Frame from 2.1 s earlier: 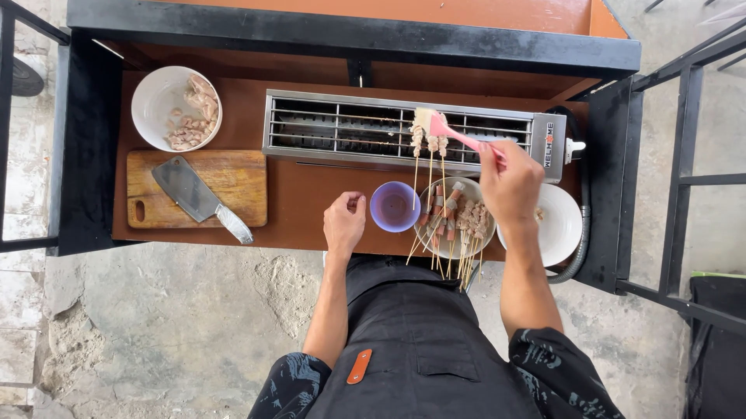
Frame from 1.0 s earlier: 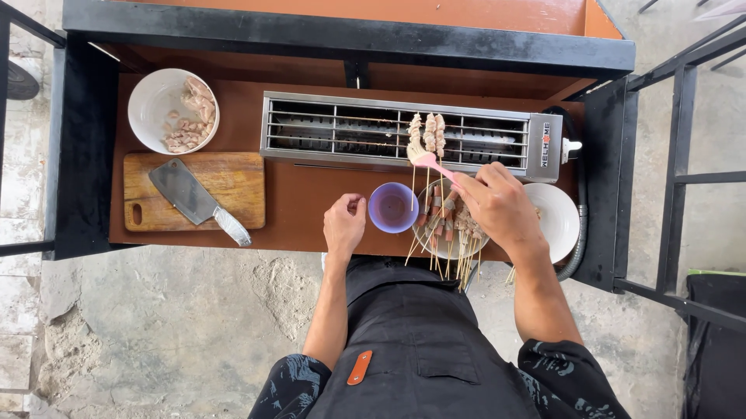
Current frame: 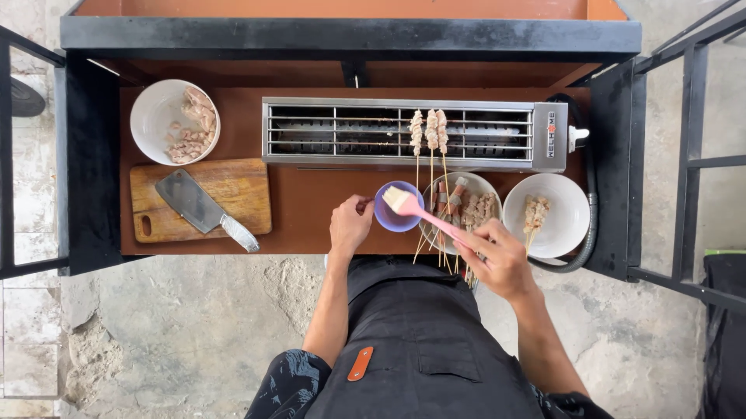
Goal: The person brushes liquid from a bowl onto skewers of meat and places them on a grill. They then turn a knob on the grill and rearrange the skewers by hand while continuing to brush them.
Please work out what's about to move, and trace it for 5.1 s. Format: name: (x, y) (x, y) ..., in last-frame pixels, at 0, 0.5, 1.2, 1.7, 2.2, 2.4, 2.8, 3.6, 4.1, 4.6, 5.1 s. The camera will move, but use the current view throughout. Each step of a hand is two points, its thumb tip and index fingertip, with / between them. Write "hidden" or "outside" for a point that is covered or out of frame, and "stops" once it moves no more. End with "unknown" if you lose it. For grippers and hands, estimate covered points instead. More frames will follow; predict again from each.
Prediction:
left hand: (373, 202)/(370, 201) (371, 203)/(369, 201) (372, 204)/(369, 201) (376, 195)/(374, 191) (432, 196)/(426, 192) (435, 193)/(426, 194) (433, 191)/(425, 194) (420, 186)/(411, 189) (414, 186)/(410, 186) stops
right hand: (459, 244)/(455, 230) (463, 242)/(460, 230) (445, 223)/(456, 192) (464, 205)/(469, 192) (443, 184)/(447, 184) stops

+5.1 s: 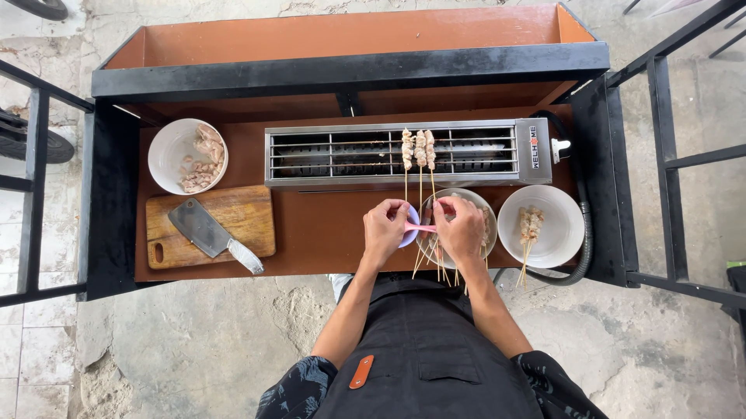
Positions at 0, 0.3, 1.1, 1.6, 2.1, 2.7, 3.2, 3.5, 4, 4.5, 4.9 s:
left hand: (407, 204)/(407, 204) (406, 204)/(407, 205) (407, 206)/(406, 207) (408, 206)/(403, 200) (428, 215)/(422, 215) (424, 214)/(420, 215) (425, 211)/(422, 214) (428, 212)/(423, 214) (430, 214)/(425, 215) (413, 208)/(410, 210) (409, 208)/(406, 206)
right hand: (435, 204)/(438, 203) (435, 204)/(438, 203) (432, 200)/(436, 201) (432, 199)/(436, 200) (432, 199)/(437, 199) (433, 200)/(438, 200) (438, 197)/(440, 197) (437, 198)/(441, 198) (437, 199)/(440, 200) (437, 200)/(441, 200) (486, 179)/(486, 177)

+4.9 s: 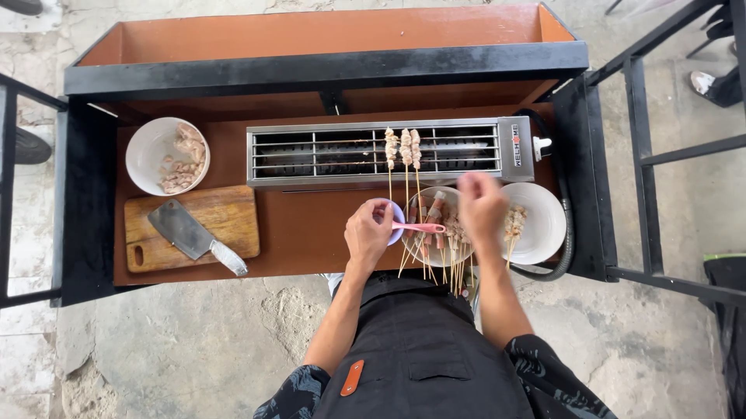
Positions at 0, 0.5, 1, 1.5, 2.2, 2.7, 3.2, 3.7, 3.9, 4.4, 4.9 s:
right hand: (466, 176)/(466, 175) (553, 149)/(552, 144) (553, 143)/(550, 142) (552, 142)/(550, 140) (551, 138)/(550, 144) (552, 139)/(551, 145) (552, 139)/(551, 146) (552, 139)/(551, 146) (552, 137)/(550, 146) (560, 138)/(569, 135) (433, 195)/(436, 195)

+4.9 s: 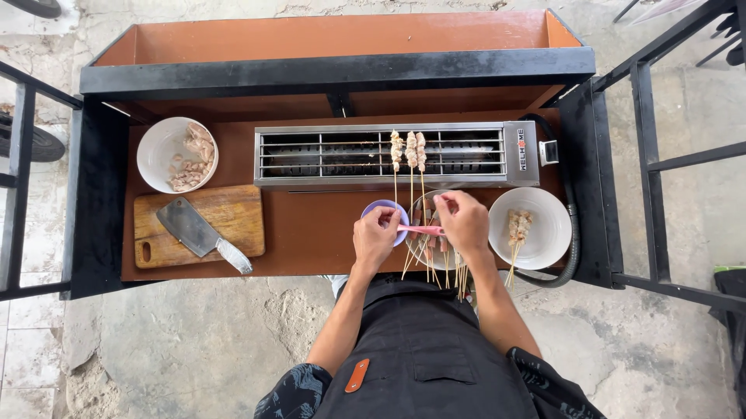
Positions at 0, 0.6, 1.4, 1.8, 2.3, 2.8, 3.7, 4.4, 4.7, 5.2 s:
right hand: (437, 197)/(440, 197) (429, 203)/(433, 204) (425, 206)/(430, 205) (421, 205)/(426, 204) (419, 205)/(424, 203) (421, 204)/(424, 204) (423, 205)/(423, 205) (413, 204)/(420, 201) (407, 201)/(417, 205) (408, 201)/(417, 206)

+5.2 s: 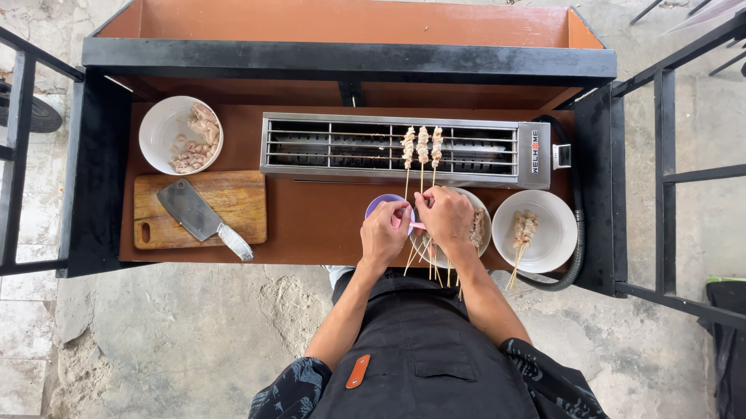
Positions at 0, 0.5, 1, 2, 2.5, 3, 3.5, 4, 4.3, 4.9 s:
left hand: (409, 208)/(406, 203) (406, 209)/(403, 204) (406, 206)/(403, 201) (408, 205)/(401, 198) (410, 203)/(404, 196) (409, 209)/(403, 200) (408, 216)/(404, 207) (408, 217)/(409, 210) (411, 213)/(412, 206) (422, 209)/(425, 213)
right hand: (416, 195)/(425, 200) (425, 190)/(428, 191) (424, 194)/(425, 195) (426, 199)/(430, 197) (417, 205)/(426, 202) (418, 202)/(424, 202) (421, 205)/(431, 201) (424, 206)/(433, 202) (422, 202)/(430, 201) (431, 204)/(436, 205)

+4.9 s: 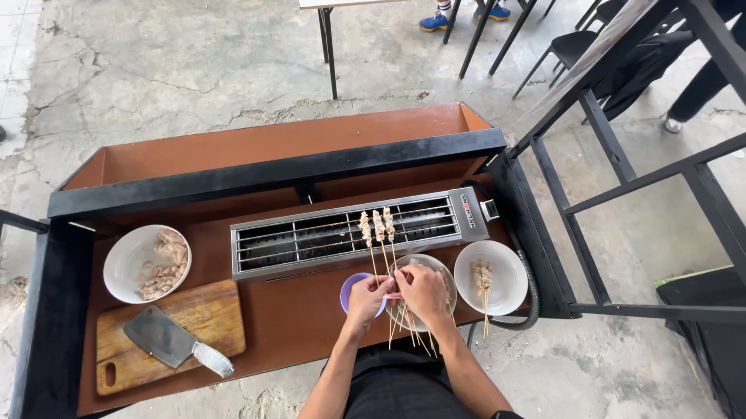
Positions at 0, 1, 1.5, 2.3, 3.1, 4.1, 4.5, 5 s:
left hand: (391, 279)/(395, 281) (381, 280)/(380, 277) (373, 282)/(372, 276) (371, 279)/(376, 266) (378, 273)/(374, 263) (379, 279)/(376, 281) stops
right hand: (398, 273)/(402, 272) (391, 273)/(396, 273) (387, 273)/(391, 275) (405, 267)/(411, 268) (418, 272)/(421, 269) (383, 272)/(389, 271) stops

